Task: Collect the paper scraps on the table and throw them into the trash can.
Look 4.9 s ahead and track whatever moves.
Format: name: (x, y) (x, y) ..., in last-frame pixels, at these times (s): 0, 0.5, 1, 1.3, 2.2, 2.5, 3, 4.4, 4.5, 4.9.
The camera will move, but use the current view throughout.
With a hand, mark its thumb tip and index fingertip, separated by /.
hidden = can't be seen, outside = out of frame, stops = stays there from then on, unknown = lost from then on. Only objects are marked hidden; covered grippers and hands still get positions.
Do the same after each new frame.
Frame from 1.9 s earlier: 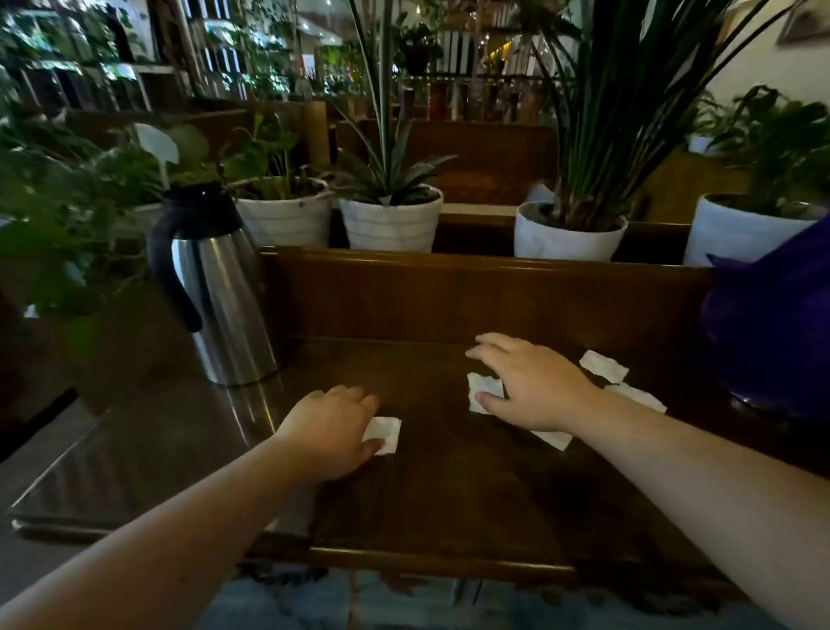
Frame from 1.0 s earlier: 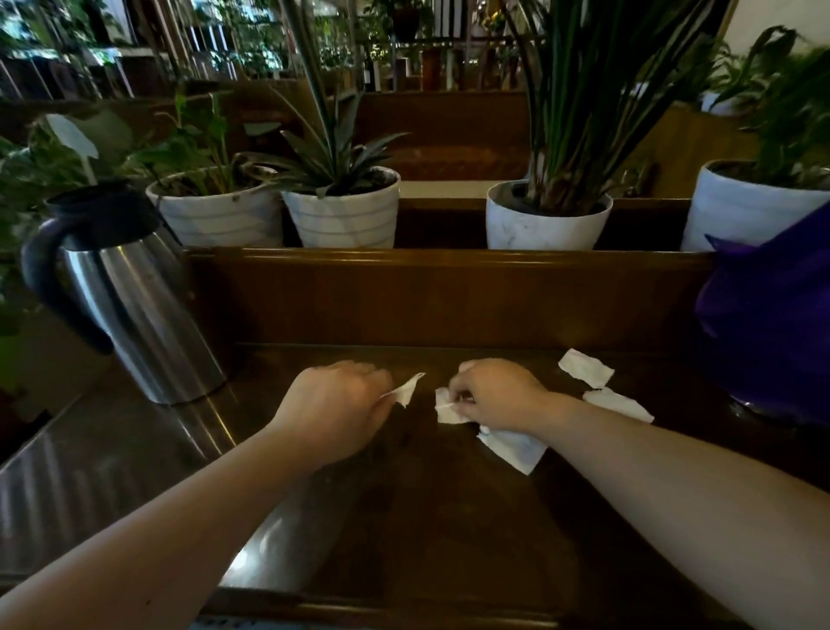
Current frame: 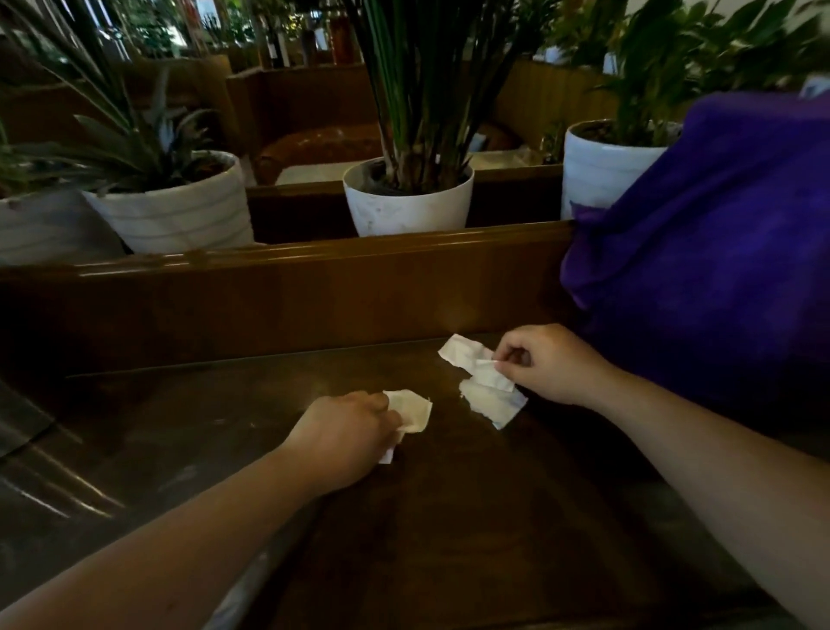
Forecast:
small white paper scrap: (493, 373) (499, 399) hidden hidden hidden hidden hidden hidden hidden hidden
large white paper scrap: (405, 414) (422, 381) (416, 360) (408, 368) (502, 481) (655, 623) outside hidden hidden hidden
white paper scrap: (463, 352) (463, 352) (464, 356) (456, 353) (571, 504) outside outside hidden hidden hidden
left hand: (403, 432)/(409, 416) (427, 381)/(422, 378) (419, 371)/(412, 371) (408, 384)/(401, 386) (504, 514)/(496, 496) outside outside outside outside outside
right hand: (493, 362)/(492, 365) (490, 416)/(490, 405) (470, 339)/(470, 339) (460, 363)/(459, 351) (588, 525)/(596, 529) outside outside outside outside outside

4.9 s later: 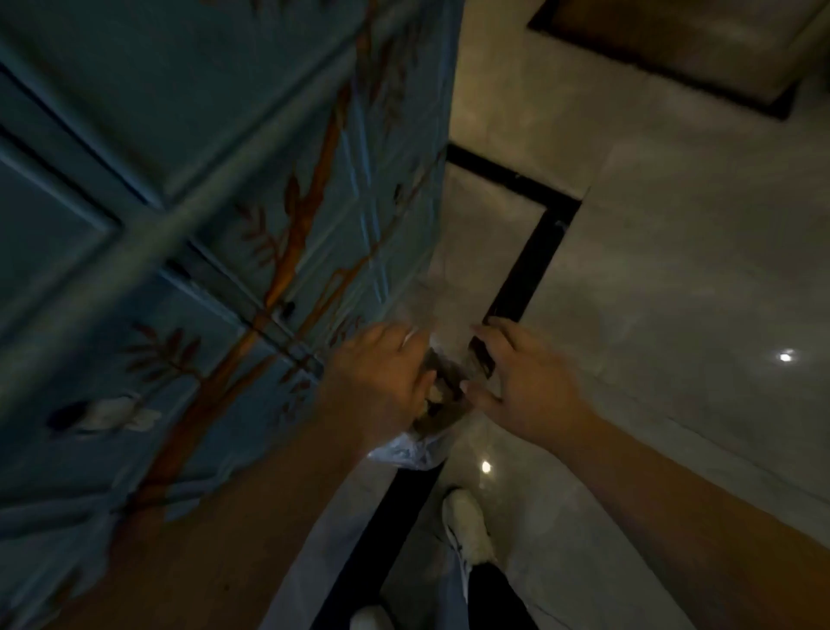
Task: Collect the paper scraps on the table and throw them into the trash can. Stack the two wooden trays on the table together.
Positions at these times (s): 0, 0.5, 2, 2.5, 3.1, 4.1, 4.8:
right hand: (462, 387)/(473, 332) outside unknown

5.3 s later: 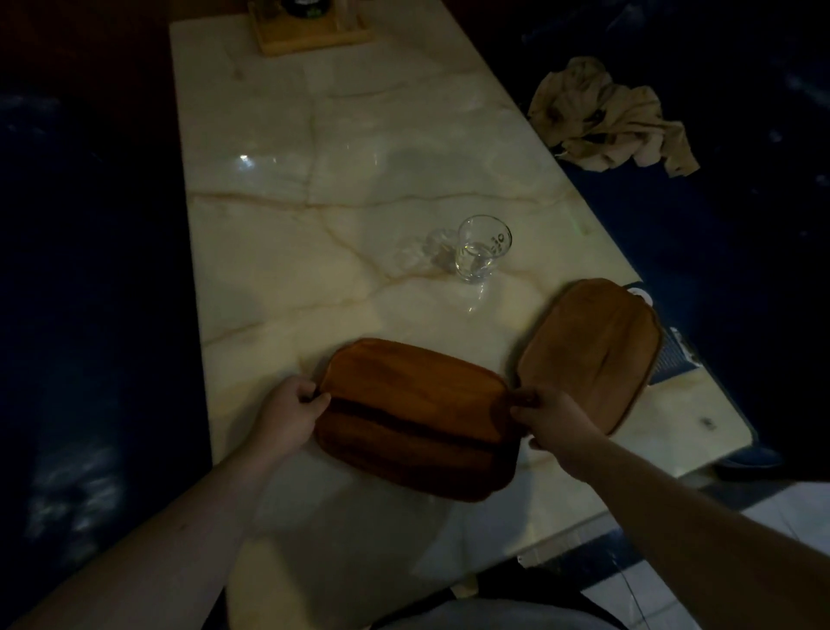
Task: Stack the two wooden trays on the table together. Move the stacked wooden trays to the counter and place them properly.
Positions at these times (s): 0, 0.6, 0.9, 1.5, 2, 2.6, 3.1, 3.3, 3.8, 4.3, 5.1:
dark-striped wooden tray: (416, 418) (511, 359) (564, 335) (591, 350) (597, 353) (597, 356) (593, 353) (581, 355) (554, 615) hidden hidden
left hand: (326, 396)/(320, 397) (411, 361)/(401, 364) (474, 354)/(464, 363) (543, 392)/(540, 420) (565, 399)/(553, 412) (569, 400)/(547, 407) (531, 389)/(523, 409) (506, 402)/(503, 411) outside unknown
right hand: (513, 409)/(512, 402) (601, 317)/(593, 319) (631, 284)/(621, 281) (608, 273)/(599, 267) (613, 278)/(605, 273) (613, 285)/(604, 277) (627, 284)/(621, 290) (616, 281)/(619, 293) (571, 405)/(547, 427) unknown

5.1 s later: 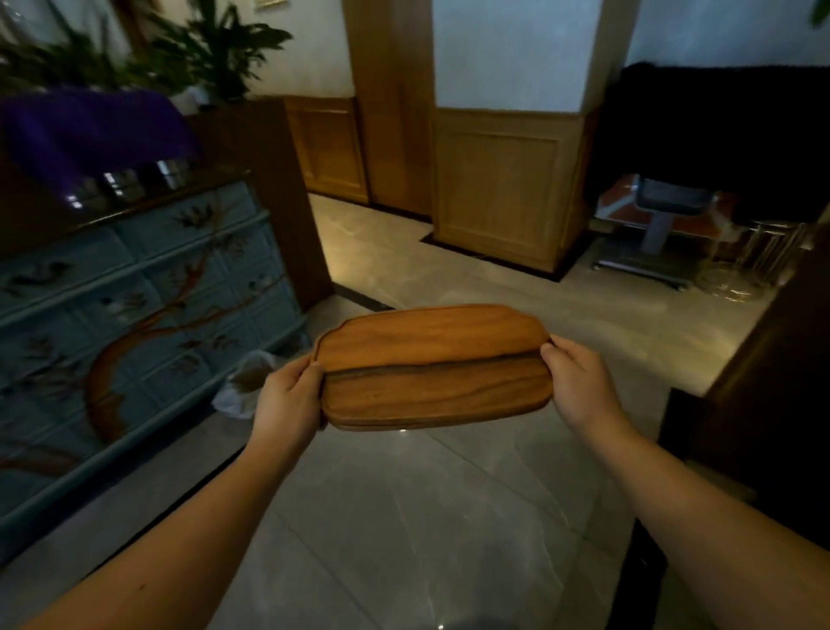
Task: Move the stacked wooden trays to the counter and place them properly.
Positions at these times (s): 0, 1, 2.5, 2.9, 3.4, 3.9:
dark-striped wooden tray: (433, 366) (83, 267) outside outside outside outside
left hand: (322, 354)/(343, 371) outside outside outside outside outside
right hand: (541, 340)/(524, 361) (169, 228)/(164, 250) outside outside outside outside/(3, 217)

